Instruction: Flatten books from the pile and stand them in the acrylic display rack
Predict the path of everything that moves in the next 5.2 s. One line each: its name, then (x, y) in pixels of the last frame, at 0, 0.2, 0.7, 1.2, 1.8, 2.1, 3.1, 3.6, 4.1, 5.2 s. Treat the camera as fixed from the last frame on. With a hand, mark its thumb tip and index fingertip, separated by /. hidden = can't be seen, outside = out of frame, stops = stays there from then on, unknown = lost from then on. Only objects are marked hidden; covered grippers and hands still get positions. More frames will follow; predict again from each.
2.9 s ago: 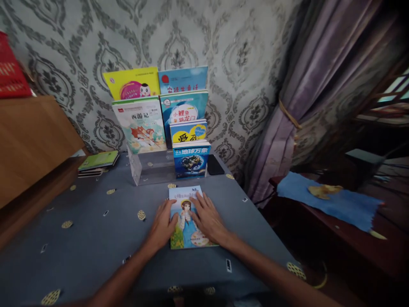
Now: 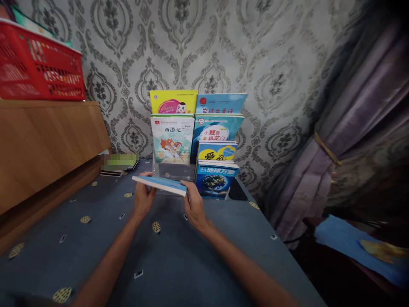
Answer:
light blue book with girl on cover: (162, 184) (161, 186) (163, 177) (166, 155) (170, 160) stops
left hand: (155, 183)/(154, 176) (153, 178)/(152, 172) (155, 172)/(154, 168) (155, 161)/(156, 159) (155, 159)/(156, 159) (155, 160)/(157, 157) (154, 162)/(155, 151) (154, 162)/(155, 150) (155, 159)/(157, 156) (156, 157)/(155, 152)
right hand: (185, 191)/(178, 182) (184, 188)/(177, 178) (185, 181)/(180, 171) (184, 160)/(180, 154) (183, 163)/(183, 156) (183, 165)/(184, 158) (182, 165)/(184, 155) (181, 165)/(184, 157) (184, 164)/(183, 156) (182, 164)/(182, 150)

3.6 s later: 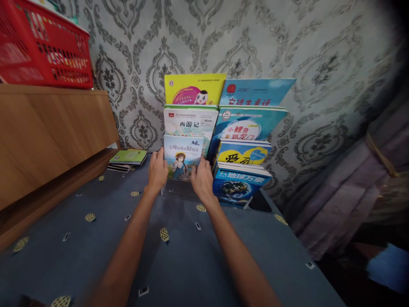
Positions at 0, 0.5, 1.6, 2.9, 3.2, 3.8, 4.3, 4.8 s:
left hand: (164, 160)/(165, 147) (165, 157)/(168, 154) (166, 155)/(166, 149) (166, 154)/(169, 143) (165, 154)/(167, 143) (152, 154)/(152, 143) (144, 174)/(147, 169) (142, 171)/(143, 169)
right hand: (195, 166)/(198, 156) (198, 165)/(197, 156) (197, 165)/(197, 149) (196, 164)/(194, 153) (197, 163)/(193, 154) (154, 189)/(156, 198) (143, 220)/(144, 222) (142, 219)/(144, 222)

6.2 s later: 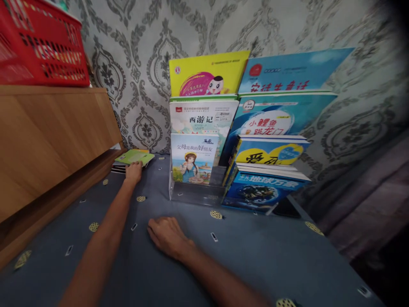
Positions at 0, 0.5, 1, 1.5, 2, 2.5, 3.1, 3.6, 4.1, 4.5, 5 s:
green-backed book with guitar player on cover: (135, 158) (132, 163) (131, 165) (128, 176) (128, 188) (126, 192) (127, 192) (127, 192) (129, 191) (129, 202) (132, 209)
left hand: (140, 168)/(142, 165) (130, 180)/(132, 172) (131, 179)/(135, 168) (126, 191)/(132, 179) (123, 204)/(132, 192) (129, 194)/(128, 194) (124, 186)/(121, 184) (121, 187)/(121, 184) (120, 187)/(123, 184) (119, 187)/(122, 184) (124, 191)/(124, 190)
right hand: (150, 229)/(152, 232) (149, 230)/(151, 232) (150, 230)/(151, 232) (149, 230)/(151, 232) (149, 230)/(151, 231) (161, 243)/(161, 243) (219, 259)/(211, 261) (220, 262)/(213, 263) (222, 261)/(213, 261) stops

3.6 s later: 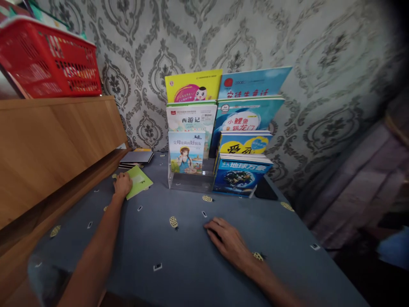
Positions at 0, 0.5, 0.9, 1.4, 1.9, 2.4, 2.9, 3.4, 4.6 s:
green-backed book with guitar player on cover: (134, 182) (136, 182) (136, 190) (139, 195) (146, 203) (155, 209) (163, 223) (166, 224) (196, 239)
left hand: (129, 178)/(128, 177) (128, 179)/(130, 177) (127, 179)/(129, 177) (132, 181)/(131, 181) (132, 186)/(131, 188) (141, 191)/(141, 191) (147, 202)/(148, 194) (148, 217)/(150, 207) (172, 241)/(176, 219)
right hand: (208, 229)/(203, 231) (210, 228)/(204, 230) (209, 227)/(203, 229) (210, 227)/(203, 228) (215, 224)/(208, 222) (231, 213)/(225, 210) (234, 213)/(228, 209) (235, 213)/(229, 209) (252, 208)/(247, 207)

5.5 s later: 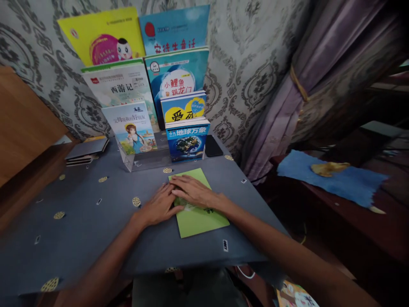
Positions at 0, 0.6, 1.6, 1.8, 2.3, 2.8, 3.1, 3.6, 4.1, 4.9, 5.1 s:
left hand: (184, 208)/(185, 190) (183, 205)/(187, 186) (187, 193)/(187, 179) (188, 193)/(187, 178) (219, 219)/(221, 197) (228, 237)/(243, 230) (201, 200)/(207, 194) (181, 183)/(184, 175) stops
right hand: (172, 192)/(167, 183) (189, 183)/(186, 174) (204, 172)/(197, 169) (205, 172)/(198, 170) (206, 172)/(200, 170) (206, 172)/(199, 171) (205, 174)/(200, 172) (179, 203)/(178, 184) (179, 226)/(177, 199) (194, 186)/(194, 173) (198, 181)/(199, 170)

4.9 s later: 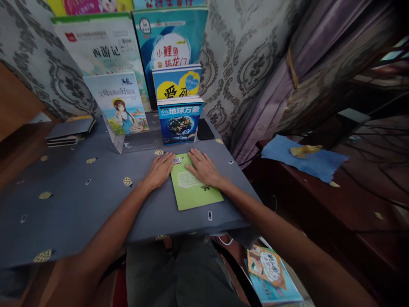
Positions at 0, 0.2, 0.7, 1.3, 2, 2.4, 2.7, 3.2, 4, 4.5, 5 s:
green-backed book with guitar player on cover: (194, 180) (194, 180) (194, 180) (192, 185) (200, 224) (203, 192) (185, 158) (188, 179) stops
left hand: (172, 164)/(176, 156) (172, 164)/(176, 156) (173, 164)/(176, 156) (185, 221)/(187, 190) (174, 247)/(187, 233) (169, 195)/(176, 189) (166, 165)/(167, 162) (173, 178)/(168, 165) (165, 171)/(168, 165) stops
right hand: (185, 166)/(186, 154) (189, 162)/(190, 152) (201, 185)/(198, 170) (201, 191)/(199, 172) (226, 244)/(212, 227) (218, 196)/(209, 189) (201, 165)/(197, 165) (198, 176)/(206, 185) (159, 173)/(158, 159) (161, 172)/(160, 159) (182, 168)/(181, 157)

